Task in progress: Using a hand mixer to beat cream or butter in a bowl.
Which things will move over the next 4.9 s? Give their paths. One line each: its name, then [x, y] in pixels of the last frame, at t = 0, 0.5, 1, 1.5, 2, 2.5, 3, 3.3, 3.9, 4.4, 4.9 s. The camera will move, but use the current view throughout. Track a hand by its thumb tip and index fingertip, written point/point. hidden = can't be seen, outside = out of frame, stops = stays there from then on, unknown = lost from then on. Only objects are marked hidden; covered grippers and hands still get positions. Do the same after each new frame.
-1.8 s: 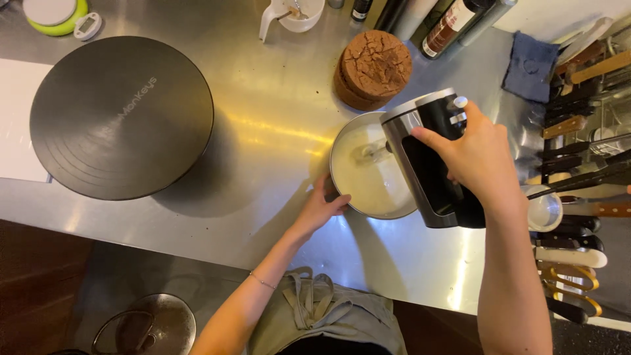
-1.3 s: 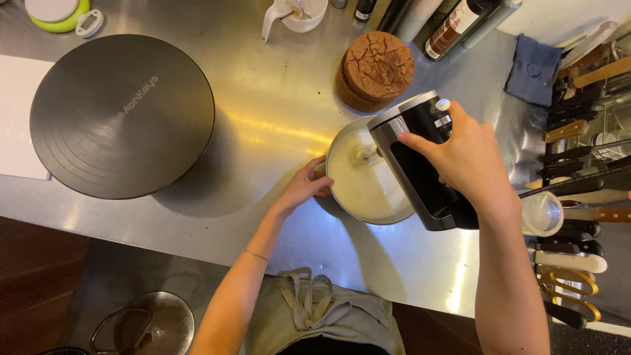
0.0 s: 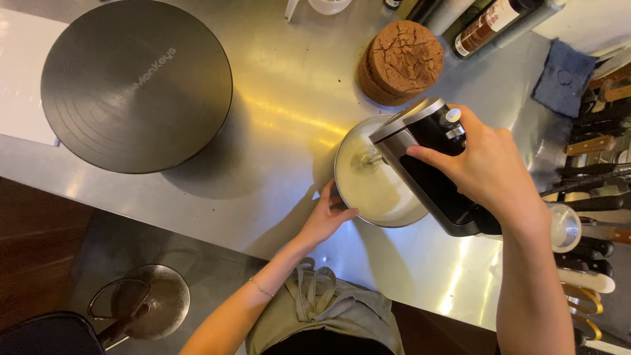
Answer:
black and silver hand mixer: [432, 170] [435, 177] [434, 175] [437, 181] [438, 175] [455, 187] [476, 181] [472, 195] [471, 199] [469, 188] [457, 197]
metal mixing bowl of cream: [386, 172] [389, 177] [391, 175] [391, 180] [389, 176] [389, 178] [399, 168] [404, 175] [404, 175] [404, 175] [392, 168]
left hand: [352, 208]/[333, 176] [342, 176]/[338, 150] [352, 204]/[340, 177] [348, 172]/[335, 144] [345, 194]/[336, 163] [343, 188]/[339, 167] [367, 200]/[346, 174] [464, 148]/[469, 103] [488, 146]/[478, 126] [354, 148]/[347, 130] [359, 203]/[342, 177]
right hand: [408, 152]/[439, 121] [413, 161]/[445, 127] [411, 162]/[443, 124] [415, 164]/[448, 133] [417, 153]/[451, 129] [433, 161]/[470, 145] [457, 151]/[496, 144] [444, 161]/[474, 152] [455, 162]/[473, 134] [459, 155]/[497, 130] [443, 167]/[474, 143]

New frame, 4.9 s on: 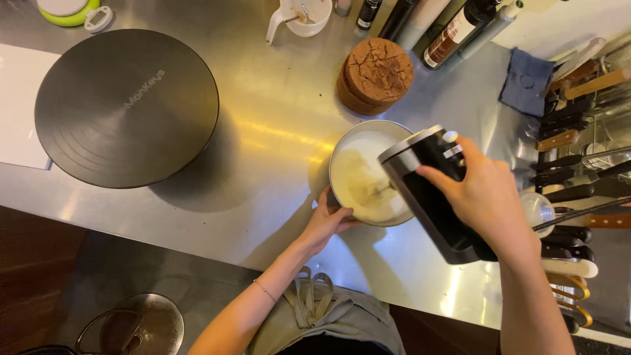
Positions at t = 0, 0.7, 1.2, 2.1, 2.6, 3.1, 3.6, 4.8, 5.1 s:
black and silver hand mixer: [438, 195] [429, 190] [443, 185] [428, 181] [433, 179] [433, 166] [436, 180] [435, 183] [427, 180]
left hand: [349, 209]/[332, 185] [349, 207]/[333, 184] [338, 180]/[326, 167] [338, 179]/[325, 154] [348, 196]/[332, 171] [346, 192]/[331, 168] [337, 173]/[331, 157] [332, 161]/[324, 151] [358, 206]/[337, 183]
right hand: [422, 168]/[449, 144] [414, 167]/[439, 141] [426, 160]/[456, 135] [416, 156]/[443, 137] [417, 155]/[448, 129] [419, 143]/[446, 124] [421, 156]/[453, 128] [418, 160]/[450, 134] [414, 158]/[439, 137]

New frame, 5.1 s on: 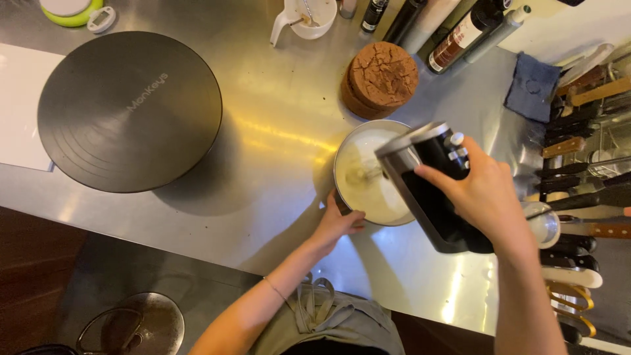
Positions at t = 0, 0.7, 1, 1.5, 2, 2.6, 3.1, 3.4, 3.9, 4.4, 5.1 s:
black and silver hand mixer: [434, 189] [432, 175] [437, 186] [428, 168] [427, 172] [421, 174] [424, 180] [421, 181] [427, 183] [422, 191] [442, 206]
left hand: [361, 212]/[340, 188] [341, 192]/[331, 169] [345, 190]/[325, 165] [354, 209]/[333, 175] [339, 191]/[333, 161] [352, 219]/[332, 189] [336, 191]/[326, 161] [346, 219]/[327, 186] [335, 183]/[321, 157] [343, 213]/[328, 182] [343, 191]/[336, 173]
right hand: [421, 167]/[446, 146] [418, 154]/[447, 139] [422, 159]/[451, 141] [411, 142]/[444, 129] [409, 148]/[441, 127] [407, 153]/[435, 131] [406, 162]/[440, 136] [405, 166]/[433, 141] [412, 165]/[438, 142] [404, 175]/[430, 150] [427, 182]/[455, 161]

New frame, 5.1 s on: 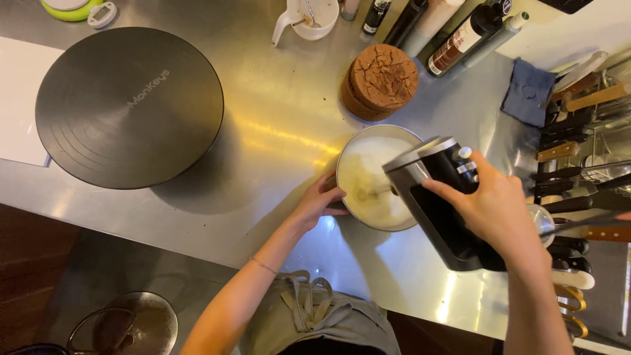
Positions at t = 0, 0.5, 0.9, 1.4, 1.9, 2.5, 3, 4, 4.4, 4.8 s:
black and silver hand mixer: [444, 204] [449, 193] [452, 193] [449, 184] [445, 188] [463, 219] [465, 201] [458, 207] [460, 205] [453, 206]
left hand: [343, 189]/[336, 171] [344, 192]/[338, 172] [344, 193]/[337, 173] [343, 194]/[337, 173] [349, 202]/[325, 180] [359, 220]/[341, 199] [354, 210]/[332, 191] [364, 212]/[343, 194] [360, 209]/[339, 194] [371, 218]/[345, 195]
right hand: [429, 180]/[457, 159] [434, 165]/[465, 144] [436, 168]/[466, 145] [434, 160]/[464, 141] [434, 166]/[459, 147] [444, 197]/[463, 167] [448, 179]/[473, 158] [439, 185]/[461, 156] [443, 180]/[467, 157] [434, 184]/[458, 156]

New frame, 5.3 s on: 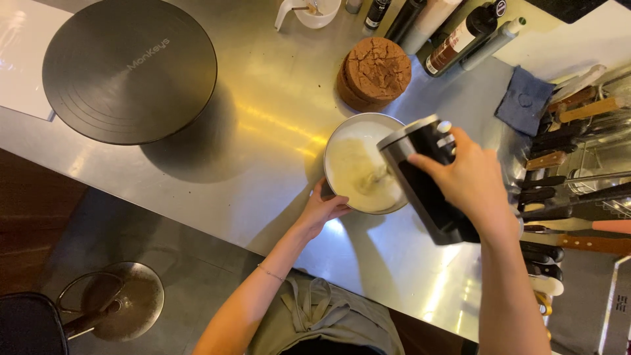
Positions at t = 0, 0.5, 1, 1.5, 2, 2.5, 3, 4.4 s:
black and silver hand mixer: [428, 180] [419, 163] [413, 173] [417, 173] [413, 159] [417, 168] [422, 187] [414, 164]
left hand: [344, 199]/[328, 177] [335, 182]/[323, 170] [339, 188]/[323, 170] [342, 197]/[326, 174] [342, 191]/[327, 175] [330, 167]/[321, 157] [344, 195]/[327, 172] [342, 196]/[329, 175]
right hand: [410, 156]/[438, 137] [404, 139]/[434, 128] [400, 147]/[429, 129] [398, 151]/[425, 131] [396, 138]/[429, 120] [403, 147]/[432, 125] [404, 162]/[434, 136] [398, 139]/[430, 128]

